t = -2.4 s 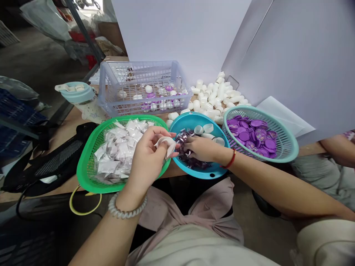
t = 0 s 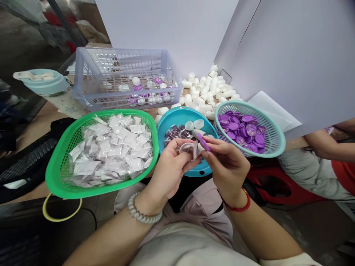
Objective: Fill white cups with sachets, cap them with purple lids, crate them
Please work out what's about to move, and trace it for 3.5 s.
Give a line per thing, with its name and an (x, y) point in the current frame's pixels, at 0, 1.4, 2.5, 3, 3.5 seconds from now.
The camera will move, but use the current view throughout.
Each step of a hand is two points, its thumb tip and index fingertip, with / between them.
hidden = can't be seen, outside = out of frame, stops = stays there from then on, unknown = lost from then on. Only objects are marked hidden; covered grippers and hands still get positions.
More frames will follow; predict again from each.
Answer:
white plastic cup: (189, 151) (189, 154) (191, 159) (193, 171) (188, 172)
purple lid: (203, 143) (195, 153) (191, 151) (195, 162) (187, 161)
left hand: (197, 149)/(193, 144) (199, 156)/(196, 140) (196, 161)/(191, 147) (201, 175)/(191, 157) (195, 185)/(185, 158)
right hand: (202, 153)/(206, 146) (188, 173)/(195, 153) (197, 165)/(192, 149) (206, 175)/(196, 159) (194, 190)/(189, 155)

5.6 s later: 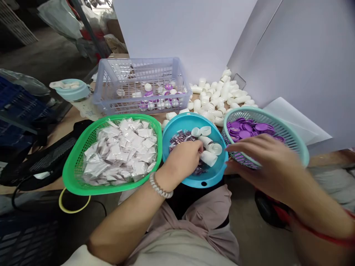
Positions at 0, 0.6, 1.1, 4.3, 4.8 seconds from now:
stack of white cups: (209, 158) (200, 146) (207, 133) hidden hidden
white plastic cup: hidden (194, 146) (189, 140) (141, 150) (172, 160)
left hand: (198, 152)/(203, 154) (206, 149)/(201, 138) (184, 121)/(191, 137) (148, 155)/(147, 136) (164, 154)/(171, 141)
right hand: (216, 167)/(216, 156) (210, 143)/(205, 136) (210, 128)/(198, 124) unknown

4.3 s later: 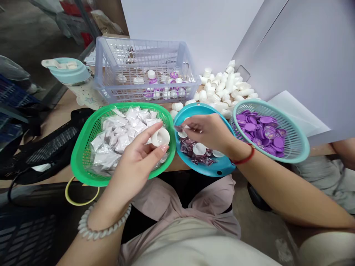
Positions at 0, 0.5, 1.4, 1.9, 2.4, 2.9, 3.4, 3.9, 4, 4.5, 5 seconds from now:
white plastic cup: (161, 137) (195, 148) (215, 150) (202, 149) (198, 144) (210, 153) (219, 166) (200, 128) (200, 90) hidden hidden
dark purple sachet: hidden (195, 138) (216, 149) (202, 148) hidden hidden hidden hidden hidden hidden hidden
purple lid: hidden hidden hidden hidden (223, 156) (216, 151) (219, 155) (202, 120) (203, 83) hidden hidden
left hand: (172, 143)/(165, 123) (190, 141)/(192, 128) (226, 148)/(213, 136) (210, 140)/(210, 138) (199, 137)/(198, 139) (205, 146)/(211, 145) (226, 176)/(214, 154) (186, 148)/(175, 130) (167, 141)/(158, 125) (139, 150)/(143, 141) (149, 149)/(154, 143)

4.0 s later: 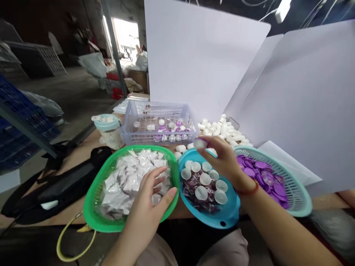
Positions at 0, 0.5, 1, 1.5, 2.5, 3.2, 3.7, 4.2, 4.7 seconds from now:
white plastic cup: hidden hidden hidden (203, 194) (196, 202) (217, 207) (214, 207) (210, 202) (208, 205)
white sachet: hidden hidden hidden (158, 180) (198, 198) (217, 207) (215, 206) (210, 200) (210, 203)
dark purple sachet: hidden hidden hidden hidden hidden (217, 204) (214, 206) (210, 202) (207, 204)
left hand: (174, 186)/(167, 169) (148, 193)/(152, 183) (156, 191)/(160, 184) (170, 179)/(170, 181) (195, 206)/(190, 207) (223, 210)/(217, 196) (219, 203)/(207, 202) (222, 201)/(209, 189) (218, 205)/(205, 193)
right hand: (197, 148)/(195, 138) (190, 147)/(189, 145) (190, 181)/(188, 177) (200, 187)/(200, 189) (215, 194)/(215, 196) (221, 218)/(221, 213) (248, 207)/(253, 199) (240, 176)/(238, 174) (238, 167)/(236, 160)

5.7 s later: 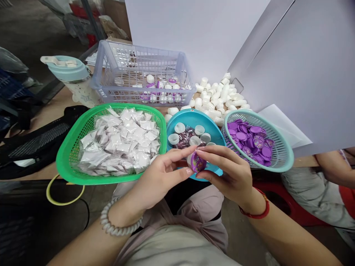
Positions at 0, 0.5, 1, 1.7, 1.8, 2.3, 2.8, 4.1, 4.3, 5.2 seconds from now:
white plastic cup: (192, 160) (192, 163) (191, 165) (186, 164) (185, 162) (187, 163) (183, 97) hidden hidden hidden
purple lid: (198, 161) (200, 160) (197, 160) (192, 159) (191, 156) (185, 156) hidden hidden hidden hidden
left hand: (199, 168)/(200, 147) (199, 174)/(195, 150) (196, 172)/(191, 156) (190, 168)/(184, 163) (192, 170)/(182, 158) (185, 165)/(180, 166) (143, 151)/(141, 131) (124, 149)/(125, 150) (123, 145)/(125, 141) (142, 134)/(134, 138)
right hand: (199, 172)/(199, 151) (203, 172)/(201, 152) (202, 175)/(198, 154) (192, 179)/(185, 154) (181, 189)/(182, 153) (181, 174)/(182, 156) (180, 99)/(177, 96) (185, 122)/(181, 115) (193, 144)/(186, 137) (184, 146)/(183, 144)

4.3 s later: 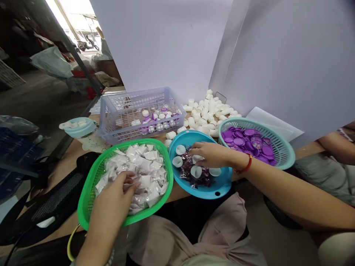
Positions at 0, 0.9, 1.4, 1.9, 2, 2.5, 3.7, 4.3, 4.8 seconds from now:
white plastic cup: hidden hidden (199, 166) (195, 188) (199, 192) (200, 179) (197, 188) (201, 183) (203, 190)
white sachet: hidden (137, 174) (182, 165) (197, 170) (200, 172) (201, 177) (197, 187) hidden hidden
left hand: (134, 181)/(135, 177) (150, 168)/(144, 173) (183, 165)/(175, 166) (197, 169)/(194, 163) (202, 173)/(194, 162) (209, 178)/(200, 161) (206, 178)/(204, 175) (209, 176)/(211, 174) (208, 201)/(203, 171)
right hand: (197, 163)/(189, 158) (189, 166)/(188, 164) (189, 175)/(190, 170) (201, 186)/(205, 189) (205, 194)/(209, 195) (206, 178)/(212, 190) unknown

